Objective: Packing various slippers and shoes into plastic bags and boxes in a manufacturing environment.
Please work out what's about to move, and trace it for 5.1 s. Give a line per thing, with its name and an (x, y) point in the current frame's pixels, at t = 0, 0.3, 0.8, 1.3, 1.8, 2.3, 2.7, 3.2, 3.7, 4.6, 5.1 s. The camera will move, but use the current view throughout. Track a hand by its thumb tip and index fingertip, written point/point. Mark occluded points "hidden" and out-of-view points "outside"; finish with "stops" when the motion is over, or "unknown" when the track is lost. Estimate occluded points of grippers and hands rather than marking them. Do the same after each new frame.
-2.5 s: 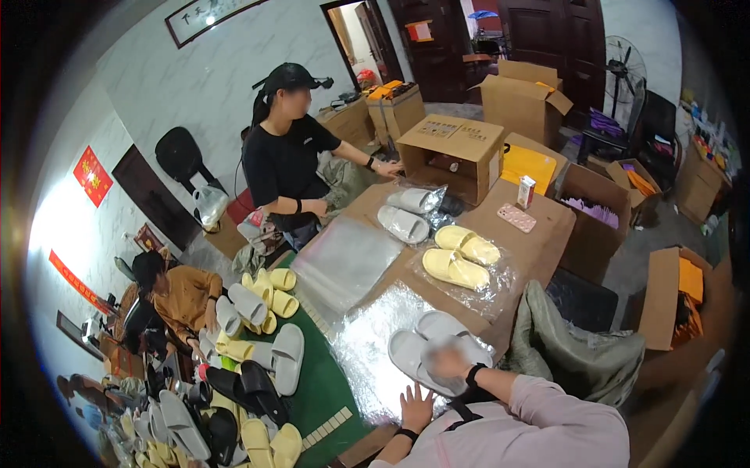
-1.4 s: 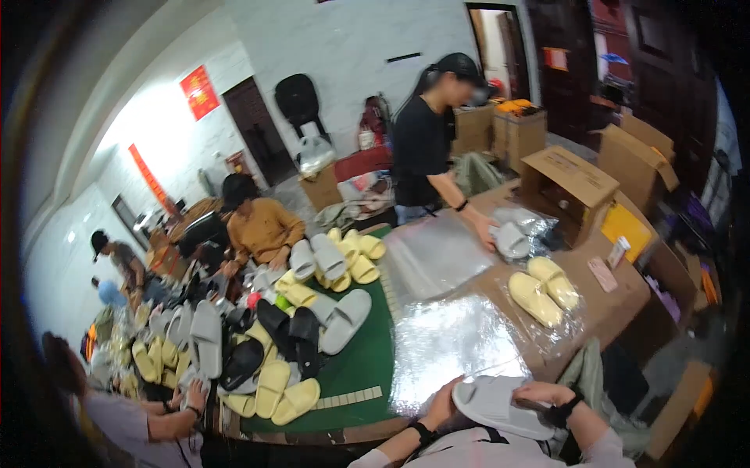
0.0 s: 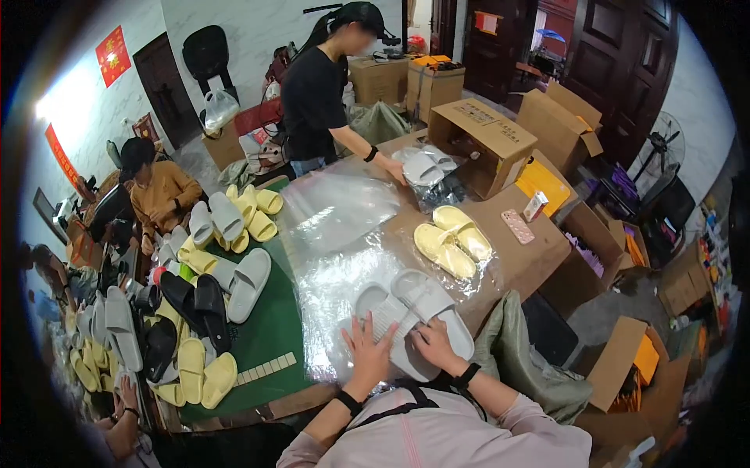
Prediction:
pair of gray slippers: (412, 322) (400, 329) (405, 315) (394, 329) (406, 305) (401, 311) (378, 323) (378, 338) stops
clear plastic bag: (352, 298) (352, 307) (361, 303) (347, 300) (372, 300) (369, 300) (368, 305) (369, 318) stops
left hand: (389, 345)/(397, 327) (386, 347)/(397, 330) (390, 352)/(404, 338) (377, 348)/(386, 333) (385, 353)/(399, 340) (387, 356)/(382, 328) (364, 347)/(352, 321) (347, 344)/(336, 333) (356, 345)/(351, 337) (362, 356)/(361, 353) (366, 359)/(359, 360)
right hand: (413, 337)/(414, 329) (403, 346)/(402, 338) (404, 329)/(408, 320) (391, 351)/(389, 341) (402, 332)/(407, 320) (401, 325)/(404, 314) (385, 341)/(389, 322) (385, 349)/(376, 328) (419, 340)/(431, 313) (395, 340)/(400, 312) (390, 332)/(401, 304)

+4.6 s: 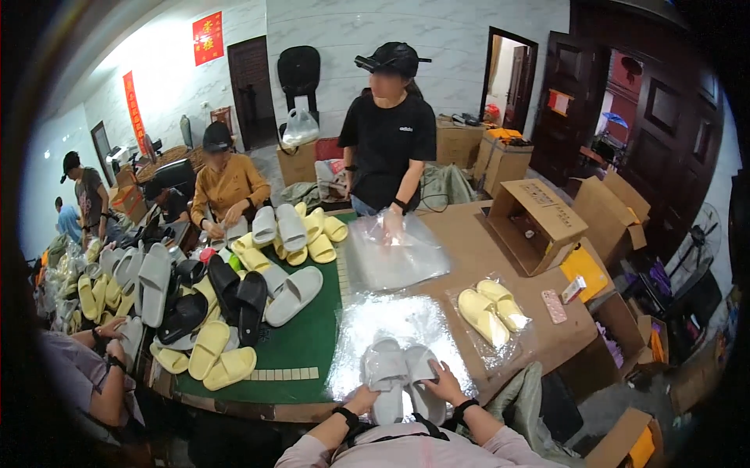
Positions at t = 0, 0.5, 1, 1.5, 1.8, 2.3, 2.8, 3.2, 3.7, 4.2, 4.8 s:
pair of gray slippers: (403, 379) (406, 378) (408, 382) (417, 378) (415, 379) (406, 377) (418, 379) (421, 376) (411, 374) (415, 371) (420, 372)
left hand: (383, 390)/(382, 389) (386, 394)/(378, 394) (388, 400)/(377, 396) (389, 397)/(381, 391) (384, 391)/(375, 369) (378, 388)/(363, 363) (389, 395)/(382, 367) (392, 392)/(383, 367) (389, 393)/(376, 370) stops
right hand: (421, 383)/(433, 360) (418, 376)/(436, 353) (429, 358)/(431, 353) (448, 364)/(457, 363) (441, 376)/(446, 362) (419, 384)/(442, 347) (441, 348)/(450, 346) (433, 360)/(439, 356) (439, 347)/(438, 343) (445, 345)/(441, 340) (448, 343)/(449, 342)

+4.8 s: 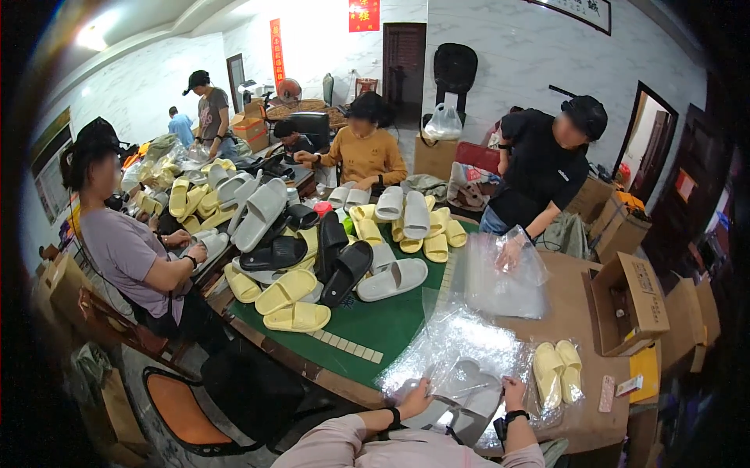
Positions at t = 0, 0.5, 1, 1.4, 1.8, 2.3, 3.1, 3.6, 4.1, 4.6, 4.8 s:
left hand: (434, 396)/(428, 381) (427, 400)/(423, 385) (429, 402)/(423, 386) (426, 403)/(425, 386) (432, 401)/(427, 386) (433, 402)/(429, 388) (426, 391)/(420, 380) (426, 389)/(422, 372) (438, 382)/(438, 361) (437, 384)/(439, 368) (438, 385)/(438, 368)
right hand: (502, 382)/(503, 381) (503, 375)/(506, 375) (503, 376)/(503, 372) (503, 373)/(500, 374) (502, 395)/(501, 390) (484, 413)/(496, 403) (496, 399)/(487, 398) (499, 402)/(487, 404) (491, 381)/(493, 377) (490, 381)/(500, 374) (480, 387)/(489, 385)

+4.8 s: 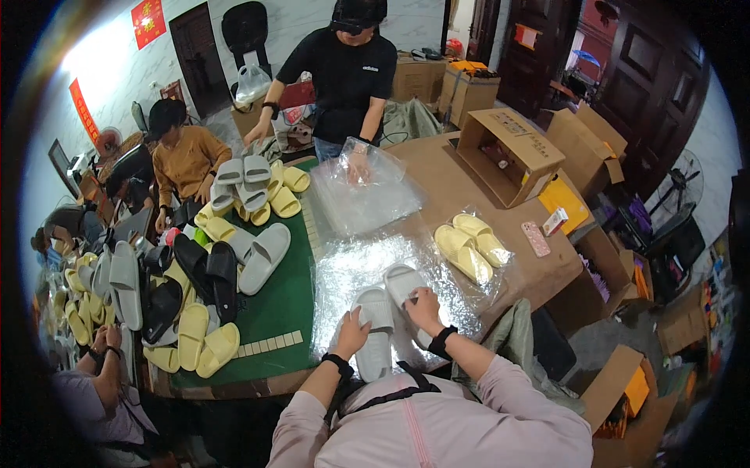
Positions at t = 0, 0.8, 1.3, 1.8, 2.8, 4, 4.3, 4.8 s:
pair of gray slippers: (395, 318) (395, 323) (396, 320) (408, 317) (394, 299) (446, 219) stops
clear plastic bag: (387, 295) (389, 297) (394, 298) (400, 300) (394, 299) (447, 222) stops
left hand: (369, 324)/(357, 309) (375, 301)/(362, 278) (366, 272)/(365, 258) (369, 306)/(378, 280) (369, 290)/(372, 280) (370, 347)/(359, 323) (367, 354)/(361, 334) (276, 346)/(256, 337)
right hand: (407, 302)/(414, 295) (386, 341)/(391, 334) (390, 330)/(396, 325) (416, 327)/(415, 314) (410, 307)/(409, 291) (409, 337)/(407, 328) (377, 339)/(373, 328) (373, 342)/(369, 327)

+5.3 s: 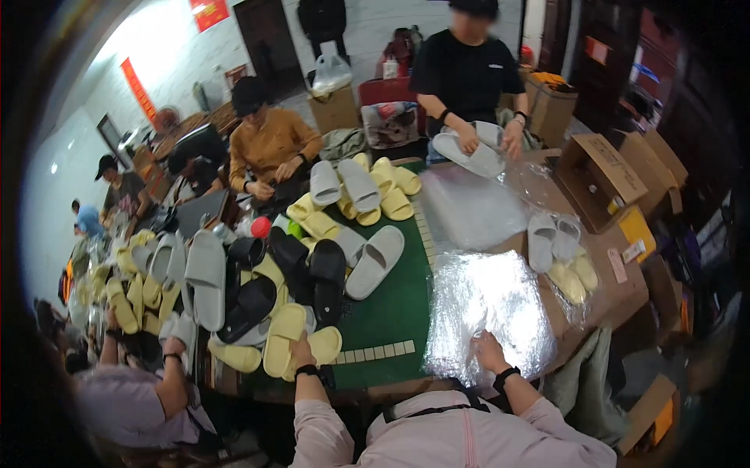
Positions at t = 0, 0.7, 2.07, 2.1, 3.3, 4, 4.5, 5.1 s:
pair of yellow slippers: (299, 345) (463, 301) (540, 311) (541, 315) (521, 379) (527, 376) (548, 366) (518, 320)
clear plastic bag: (487, 310) (487, 310) (487, 310) (487, 310) (493, 307) (494, 310) (494, 308) (518, 318)
left hand: (304, 330)/(298, 331) (433, 302)/(455, 297) (493, 370)/(496, 352) (489, 369)/(492, 350) (494, 342)/(498, 337) (502, 337)/(501, 337) (517, 348)/(521, 344) (560, 367)/(562, 365)
right hand: (476, 352)/(473, 339) (497, 332)/(493, 327) (547, 326)/(544, 319) (549, 331)/(545, 324) (531, 386)/(523, 382) (533, 383)/(528, 380) (540, 374)/(542, 374) (518, 340)/(519, 323)

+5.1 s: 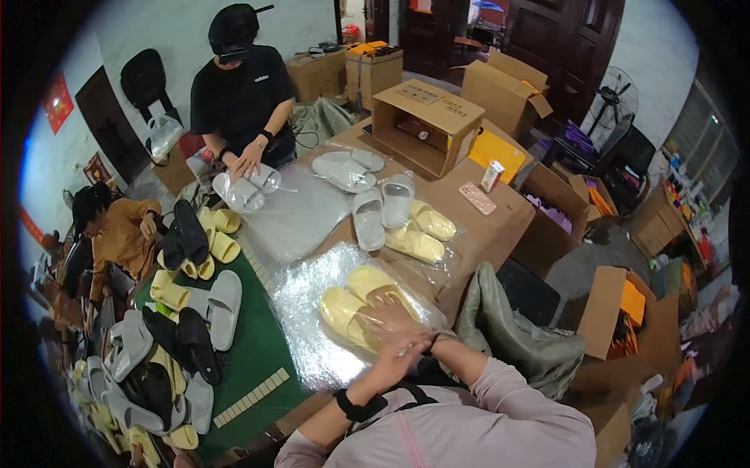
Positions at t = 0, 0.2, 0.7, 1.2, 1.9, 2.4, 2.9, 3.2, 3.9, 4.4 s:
pair of yellow slippers: (368, 309) (360, 319) (408, 311) (383, 196) (378, 215) stops
clear plastic bag: (357, 310) (360, 317) (411, 298) (390, 204) (381, 220) stops
left hand: (417, 347)/(420, 343) (371, 315)/(375, 311) (387, 318)/(379, 300) (368, 370)/(361, 355) (368, 368)/(362, 357) (325, 363)/(316, 353) (237, 372)/(220, 368) (206, 361)/(190, 364) (194, 349)/(189, 353) (189, 344)/(176, 346)
right hand: (374, 329)/(368, 312) (379, 336)/(366, 317) (406, 261)/(403, 246) (411, 225)/(411, 221) (368, 358)/(363, 342) (373, 370)/(363, 354) (370, 370)/(369, 357) (367, 367)/(368, 358) (369, 370)/(365, 354) (366, 375)/(360, 355)

